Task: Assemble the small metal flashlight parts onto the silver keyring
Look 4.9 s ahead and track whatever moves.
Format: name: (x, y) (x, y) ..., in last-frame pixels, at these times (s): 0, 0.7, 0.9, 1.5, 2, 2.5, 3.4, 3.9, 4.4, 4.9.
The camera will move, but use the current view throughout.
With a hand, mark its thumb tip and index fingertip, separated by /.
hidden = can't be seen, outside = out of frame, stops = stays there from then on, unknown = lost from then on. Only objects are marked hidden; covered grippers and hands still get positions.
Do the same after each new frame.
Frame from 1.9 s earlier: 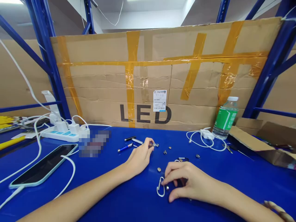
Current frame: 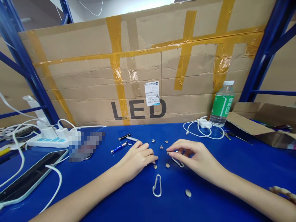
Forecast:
silver flashlight body: (152, 161) (158, 155) (156, 154) (154, 154) (155, 154) (154, 151) (154, 151) (155, 155) stops
silver button battery: (168, 152) (163, 148) (159, 151) hidden hidden hidden hidden hidden hidden hidden
silver button battery: (167, 165) (167, 165) (167, 165) (167, 165) (167, 165) (165, 162) (162, 157) (158, 154) hidden hidden
left hand: (154, 159)/(157, 158) (156, 155)/(159, 157) (155, 155)/(158, 157) (153, 154)/(156, 158) (154, 153)/(156, 154) (155, 154)/(156, 154) (156, 155)/(156, 154) (159, 157)/(159, 157) (155, 153)/(157, 154) (156, 154)/(158, 155)
right hand: (170, 153)/(166, 153) (164, 150)/(161, 150) (158, 154)/(158, 154) (161, 158)/(154, 156) (162, 158)/(157, 155) (161, 161)/(157, 163) (165, 156)/(163, 157) (163, 157)/(159, 158) (165, 161)/(169, 155) (165, 161)/(161, 158)

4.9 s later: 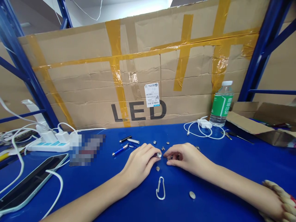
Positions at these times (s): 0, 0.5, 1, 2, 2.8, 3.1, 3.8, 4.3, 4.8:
silver flashlight body: (158, 155) (159, 158) (156, 152) (157, 155) (158, 153) (160, 158) (163, 167) (161, 162) (157, 154)
small metal flashlight end cap: (163, 149) (163, 149) (163, 149) (165, 152) (165, 148) (165, 157) (167, 169) (165, 163) (161, 152)
left hand: (158, 156)/(161, 156) (163, 161)/(163, 160) (159, 155)/(161, 154) (160, 158)/(160, 159) (159, 155)/(160, 156) (161, 158)/(164, 159) (161, 166)/(163, 166) (161, 164)/(168, 155) (155, 154)/(161, 151)
right hand: (167, 162)/(164, 159) (167, 159)/(162, 154) (172, 141)/(168, 140) (168, 153)/(166, 154) (167, 147)/(165, 148) (165, 155)/(166, 159) (166, 166)/(170, 173) (163, 161)/(171, 179) (168, 157)/(164, 150)

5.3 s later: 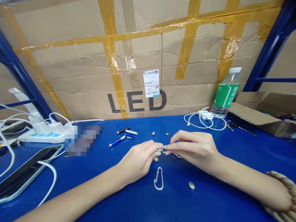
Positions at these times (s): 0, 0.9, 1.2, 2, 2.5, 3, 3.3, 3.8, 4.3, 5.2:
silver flashlight body: (160, 150) (159, 153) (159, 153) (157, 148) (149, 142) (148, 140) (145, 142) (149, 147) (156, 158) (152, 150)
silver carabiner keyring: (159, 178) (159, 178) (159, 178) (159, 178) (159, 181) (159, 166) (159, 148) (161, 151) (162, 152) (165, 155)
small metal flashlight end cap: (164, 150) (162, 153) (163, 153) (163, 147) (155, 141) (152, 138) (150, 139) (154, 146) (161, 158) (161, 151)
left hand: (158, 150)/(164, 150) (158, 152)/(158, 158) (158, 153)/(157, 157) (158, 150)/(163, 144) (155, 142)/(155, 144) (150, 139)/(149, 147) (154, 143)/(147, 148) (150, 150)/(151, 154) (154, 156)/(155, 163) (158, 151)/(153, 159)
right hand: (169, 147)/(165, 149) (163, 151)/(166, 156) (163, 151)/(166, 156) (163, 146)/(166, 150) (163, 186)/(157, 177) (161, 166)/(157, 168) (161, 149)/(158, 152) (162, 153)/(153, 148) (162, 154)/(160, 156) (163, 154)/(162, 158)

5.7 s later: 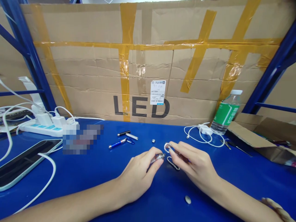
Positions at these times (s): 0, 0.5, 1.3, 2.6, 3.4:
silver flashlight body: (157, 158) (157, 160) (156, 161) (150, 153) hidden
silver carabiner keyring: (169, 149) (165, 151) (165, 152) (160, 153) hidden
small metal flashlight end cap: (163, 156) (162, 156) (162, 158) (154, 152) hidden
left hand: (161, 158)/(163, 160) (161, 158)/(158, 167) (162, 160)/(159, 167) (151, 152)/(156, 150) (131, 149)/(136, 144)
right hand: (172, 152)/(167, 151) (169, 154)/(163, 154) (168, 155)/(166, 163) (165, 156)/(156, 146) (164, 161)/(155, 155)

